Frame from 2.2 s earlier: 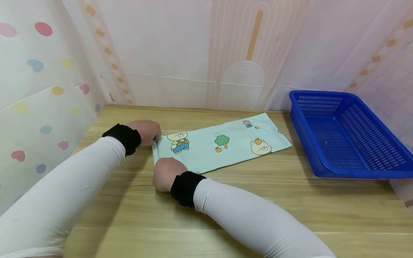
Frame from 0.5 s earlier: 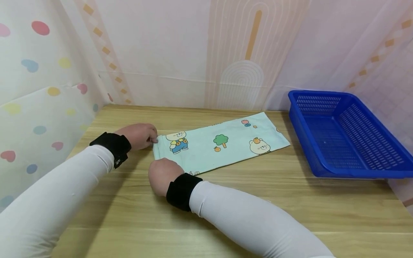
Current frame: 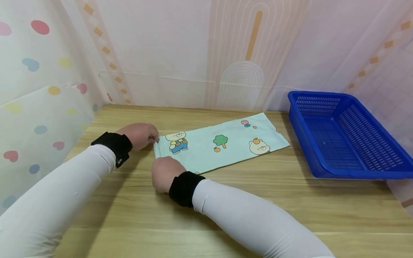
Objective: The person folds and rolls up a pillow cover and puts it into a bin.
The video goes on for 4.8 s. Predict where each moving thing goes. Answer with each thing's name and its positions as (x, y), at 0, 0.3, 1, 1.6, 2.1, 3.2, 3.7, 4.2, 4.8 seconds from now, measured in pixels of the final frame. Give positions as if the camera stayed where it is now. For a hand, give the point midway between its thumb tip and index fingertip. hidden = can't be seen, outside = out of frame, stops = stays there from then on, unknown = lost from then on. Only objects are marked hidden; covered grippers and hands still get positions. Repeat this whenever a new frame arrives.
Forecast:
right hand: (152, 180) (155, 176) (156, 176) (154, 180) (151, 178) (160, 176) (159, 174) (158, 178) (159, 178)

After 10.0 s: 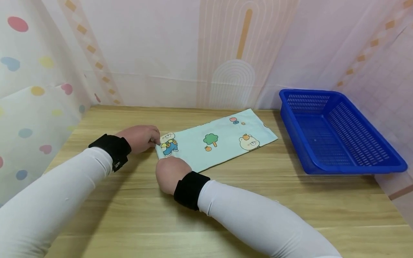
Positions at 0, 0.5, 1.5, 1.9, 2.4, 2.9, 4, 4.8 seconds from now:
right hand: (156, 178) (158, 179) (163, 175) (164, 172) (162, 178) (166, 177) (168, 174) (171, 172)

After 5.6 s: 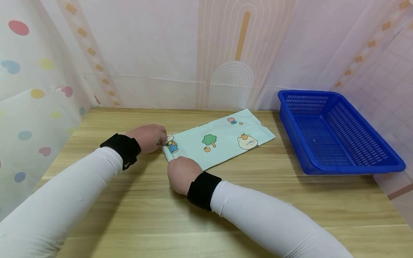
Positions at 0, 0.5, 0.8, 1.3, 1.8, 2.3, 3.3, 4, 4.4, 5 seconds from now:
left hand: (152, 147) (154, 146) (156, 146) (158, 145) (158, 144) (158, 146) (158, 148) (162, 145) stops
right hand: (168, 176) (170, 176) (175, 174) (177, 173) (176, 172) (172, 175) (168, 173) (177, 170) (179, 169) (173, 177)

